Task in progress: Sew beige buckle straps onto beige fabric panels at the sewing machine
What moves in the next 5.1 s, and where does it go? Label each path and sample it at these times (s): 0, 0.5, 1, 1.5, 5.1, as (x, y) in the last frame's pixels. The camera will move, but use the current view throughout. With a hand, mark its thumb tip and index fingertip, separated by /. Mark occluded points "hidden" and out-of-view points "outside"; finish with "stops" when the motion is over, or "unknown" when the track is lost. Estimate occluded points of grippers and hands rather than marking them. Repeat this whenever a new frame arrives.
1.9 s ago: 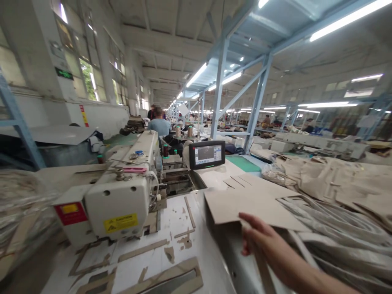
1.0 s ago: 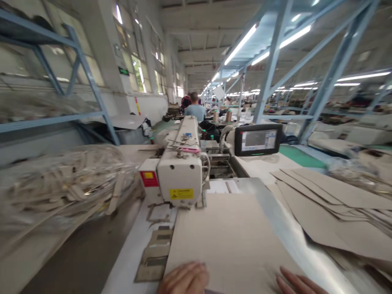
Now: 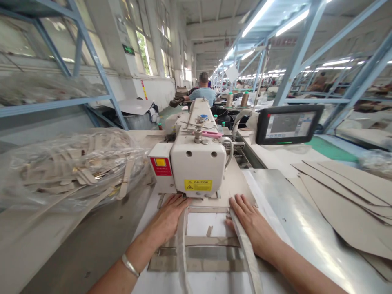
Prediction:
beige fabric panel with handle: (211, 186) (222, 184) (216, 187) (209, 192) (223, 188)
left hand: (186, 213)/(195, 201) (183, 209)/(192, 200) (186, 215)/(192, 202) (183, 225)/(185, 207) (218, 230)/(209, 239)
right hand: (229, 220)/(231, 200) (233, 221)/(232, 200) (242, 224)/(232, 202) (244, 224)/(232, 205) (222, 211)/(210, 202)

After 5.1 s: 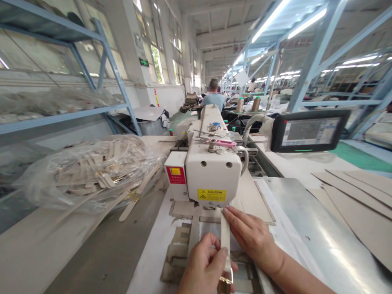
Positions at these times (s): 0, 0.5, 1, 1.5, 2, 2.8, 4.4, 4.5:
beige fabric panel with handle: (236, 198) (236, 198) (236, 198) (236, 198) (229, 205) (223, 207) (220, 227) (221, 227)
beige strap with gold buckle: (225, 265) (226, 265) (227, 266) (224, 267) (220, 273) (215, 277) outside outside
left hand: (232, 245)/(222, 253) (231, 240)/(220, 245) (232, 241)/(223, 246) (230, 246)/(221, 247) (226, 251)/(219, 252) (222, 248)/(216, 249) (194, 290)/(207, 290) (200, 273)/(208, 273)
right hand: (235, 223)/(223, 212) (223, 222)/(215, 214) (224, 217)/(221, 219) (224, 220)/(216, 214) (223, 222)/(215, 218) (234, 235)/(223, 224) outside/(235, 270) outside/(236, 269)

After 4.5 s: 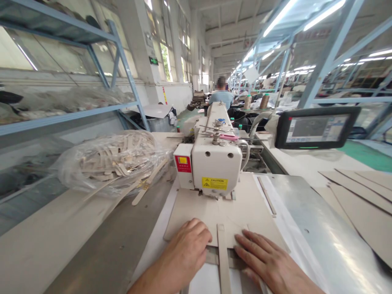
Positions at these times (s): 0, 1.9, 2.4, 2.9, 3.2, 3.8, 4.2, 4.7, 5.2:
beige fabric panel with handle: (375, 181) outside (375, 202) (292, 230) (252, 220) (230, 184) (229, 187) (232, 185) (228, 186)
right hand: (244, 270)/(234, 249) outside outside unknown

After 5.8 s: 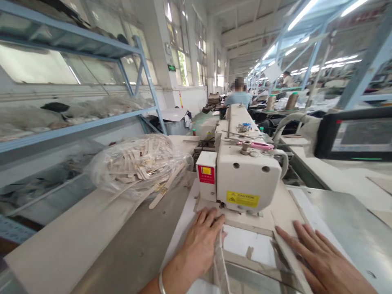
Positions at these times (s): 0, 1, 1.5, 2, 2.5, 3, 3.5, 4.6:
beige fabric panel with handle: (254, 208) (265, 208) (265, 208) (265, 208) (265, 208) (265, 208) (263, 213) (255, 213)
beige strap with gold buckle: (164, 188) (164, 188) (166, 202) (258, 267) (258, 263) (252, 264) (246, 270) (250, 279)
left hand: (222, 234)/(225, 218) (187, 199)/(190, 202) (166, 202)/(168, 199) (250, 274)/(263, 257) (254, 267)/(259, 243) (250, 267)/(255, 245) (249, 278)/(251, 258) (227, 277)/(251, 266)

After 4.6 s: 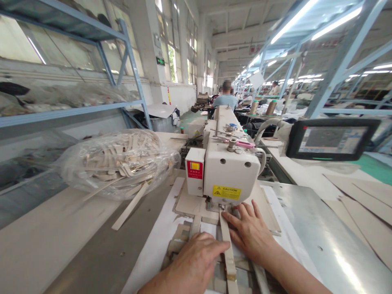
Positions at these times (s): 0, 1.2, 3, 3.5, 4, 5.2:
beige fabric panel with handle: (236, 204) (258, 234) hidden hidden hidden hidden
beige fabric panel with handle: (375, 196) (375, 196) (383, 234) (293, 241) (256, 215) (239, 196)
beige strap with gold buckle: (230, 263) (228, 290) hidden hidden hidden hidden
left hand: (209, 264)/(231, 252) (239, 250)/(239, 258) unknown
right hand: (231, 226)/(222, 213) outside/(271, 276) outside/(380, 289) unknown

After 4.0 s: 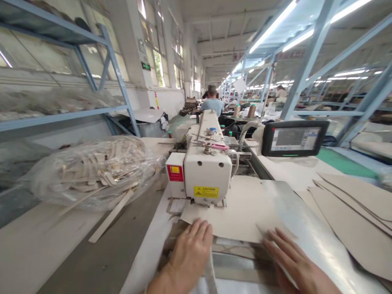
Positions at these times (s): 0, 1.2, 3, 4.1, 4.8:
beige fabric panel with handle: (236, 211) (222, 195) (226, 199) stops
beige strap with gold buckle: (118, 209) (118, 209) (125, 198) (227, 254) (222, 253)
left hand: (201, 238)/(211, 227) (190, 224)/(198, 212) (127, 202)/(133, 203) (231, 235)/(236, 228) (220, 232)/(225, 219)

